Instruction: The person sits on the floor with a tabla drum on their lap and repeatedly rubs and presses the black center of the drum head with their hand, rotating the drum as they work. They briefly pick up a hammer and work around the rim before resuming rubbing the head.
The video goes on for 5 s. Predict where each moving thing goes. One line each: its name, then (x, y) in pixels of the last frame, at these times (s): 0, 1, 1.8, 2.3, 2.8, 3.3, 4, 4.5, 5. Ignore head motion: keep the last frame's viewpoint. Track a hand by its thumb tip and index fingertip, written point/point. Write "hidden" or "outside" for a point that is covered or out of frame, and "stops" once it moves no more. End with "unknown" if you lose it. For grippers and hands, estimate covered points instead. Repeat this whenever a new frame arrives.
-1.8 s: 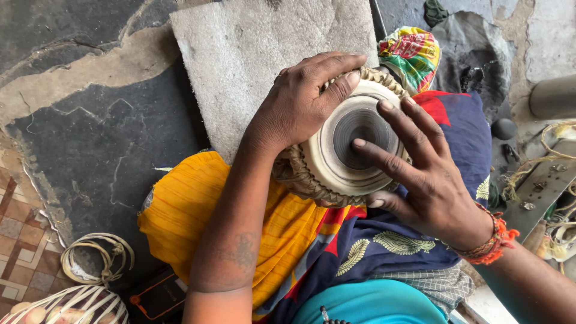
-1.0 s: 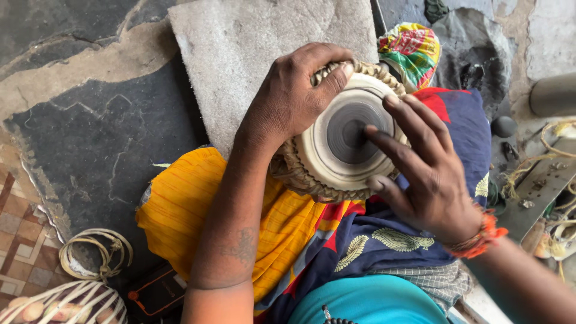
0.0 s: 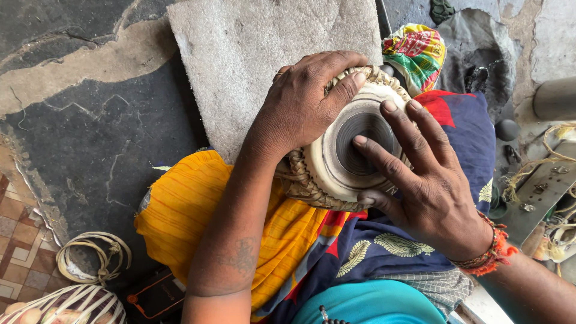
small tabla drum with black center: (353, 142) (341, 150) (329, 155) (330, 161) (328, 158) (326, 169) (321, 167) (321, 175) (312, 178)
left hand: (361, 77)/(362, 61) (343, 83)/(345, 65) (322, 67)/(310, 66) (336, 88)/(339, 76) (336, 90)/(338, 79) (301, 68)/(267, 66) (334, 98)/(334, 88) (331, 104)/(323, 94) (335, 97)/(331, 61)
right hand: (362, 196)/(357, 140) (362, 218)/(353, 156) (361, 216)/(360, 157) (348, 228)/(340, 168) (340, 202)/(333, 152) (358, 199)/(360, 152) (334, 222)/(322, 170) (338, 223)/(336, 172) (348, 233)/(340, 179)

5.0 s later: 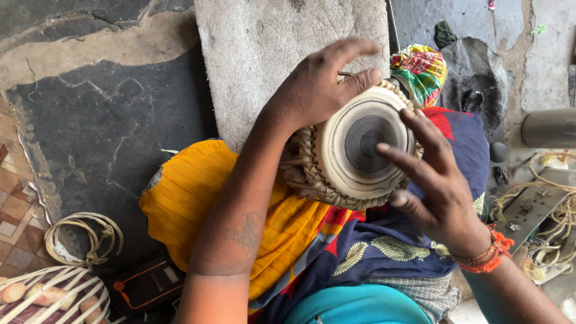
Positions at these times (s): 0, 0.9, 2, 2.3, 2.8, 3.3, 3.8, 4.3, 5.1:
small tabla drum with black center: (356, 146) (356, 136) (364, 132) (357, 131) (356, 128) (356, 131) (355, 133) (352, 137) (351, 104)
left hand: (387, 74)/(383, 44) (359, 56)/(351, 56) (385, 72)/(386, 61) (374, 63)/(376, 56) (376, 64)/(376, 49) (375, 68)/(375, 53) (373, 72)/(374, 57) (371, 78)/(372, 62) (372, 27)/(375, 22)
right hand: (389, 195)/(384, 147) (388, 180)/(392, 137) (375, 171)/(379, 119) (385, 181)/(389, 126) (376, 192)/(372, 133) (365, 194)/(369, 133) (364, 182)/(369, 130) (366, 189)/(380, 130) (464, 77)/(490, 50)

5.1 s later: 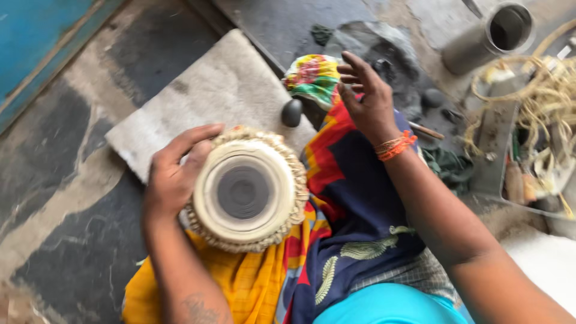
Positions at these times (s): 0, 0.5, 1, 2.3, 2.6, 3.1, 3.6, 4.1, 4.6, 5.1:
small tabla drum with black center: (245, 189) (265, 187) (264, 184) (266, 174) stops
long metal file with wooden handle: (416, 127) (435, 122) (473, 89) (559, 159) (544, 137) (521, 136) (498, 135) (403, 132) (386, 134) (380, 124)
dark grey sheet with black paste: (378, 61) (378, 61) (378, 61) (378, 61) (378, 61) (378, 61) (378, 61) (378, 61) (392, 55) (384, 58)
small thin metal blade: hidden hidden hidden hidden (496, 170) (508, 170) (502, 181) hidden hidden hidden
left hand: (209, 143)/(217, 129) (256, 151)/(260, 136) (278, 151)/(284, 130) (496, 183)/(505, 184) (489, 185)/(498, 182) (480, 188)/(487, 186) (497, 194)/(483, 188) (431, 146)/(418, 161) (408, 136)/(401, 150) (407, 124)/(404, 129)
right hand: (349, 90)/(353, 62) (441, 131)/(447, 101) (483, 127)/(503, 91) (563, 169)/(533, 142) (533, 154)/(508, 141) (533, 158)/(518, 145) (533, 165)/(527, 149) (462, 111)/(446, 121) (426, 42)/(426, 32) (423, 86)/(414, 73)

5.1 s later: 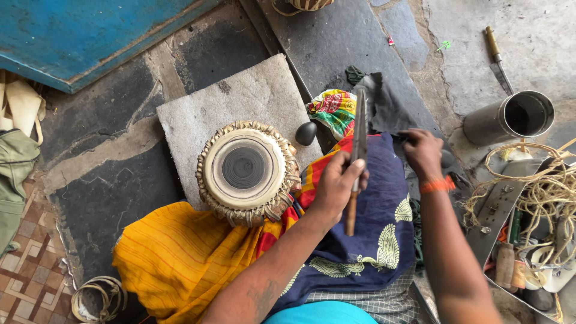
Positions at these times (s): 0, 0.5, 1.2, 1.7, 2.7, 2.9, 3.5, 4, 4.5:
long metal file with wooden handle: (357, 162) (410, 129) (381, 125) stops
dark grey sheet with black paste: (392, 110) (381, 101) stops
left hand: (363, 164)/(361, 168) (320, 177)/(320, 165) (198, 173)/(187, 156) (203, 171)/(192, 154) (209, 138)/(217, 124) (202, 142)/(212, 127) (202, 137)/(209, 123) (192, 137)/(200, 126) (202, 135)/(218, 125)
right hand: (405, 142)/(401, 128) (408, 158)/(426, 134) (355, 209)/(362, 190) (355, 208)/(362, 195) (228, 190)/(217, 152) (205, 220)/(198, 177) (202, 214)/(197, 174) (248, 176)/(243, 137) (201, 224)/(193, 180)

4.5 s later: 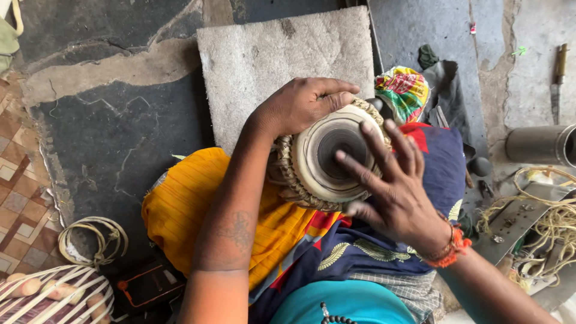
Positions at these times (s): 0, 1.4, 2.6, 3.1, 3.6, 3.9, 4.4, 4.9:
small tabla drum with black center: (333, 155) (326, 149) (325, 163) (321, 166) (320, 171) (322, 166) stops
left hand: (347, 101)/(354, 91) (309, 85)/(303, 78) (328, 97)/(328, 104) (322, 101)/(322, 106) (327, 104)/(320, 91) (330, 109)/(330, 102) (329, 105)/(330, 102) (328, 104)/(330, 101)
right hand: (346, 212)/(341, 157) (350, 155)/(361, 118) (335, 217)/(333, 166) (329, 215)/(330, 169) (363, 168)/(367, 129) (340, 216)/(343, 170) (333, 215)/(332, 169) (327, 214)/(324, 169)

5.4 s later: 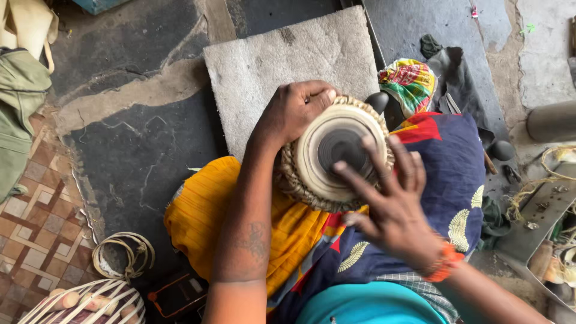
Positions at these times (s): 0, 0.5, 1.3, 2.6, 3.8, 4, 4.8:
small tabla drum with black center: (337, 154) (345, 148) (346, 147) (339, 147) stops
left hand: (334, 92)/(337, 92) (349, 90)/(353, 82) (341, 87)/(348, 85) (316, 92)/(303, 96) (316, 83)/(309, 86) (321, 81)/(303, 81) (332, 86)/(335, 82)
right hand: (337, 212)/(336, 160) (387, 139)/(394, 97) (354, 196)/(355, 144) (379, 145)/(385, 104) (345, 167)/(350, 123) (368, 156)/(367, 116) (343, 187)/(337, 143)

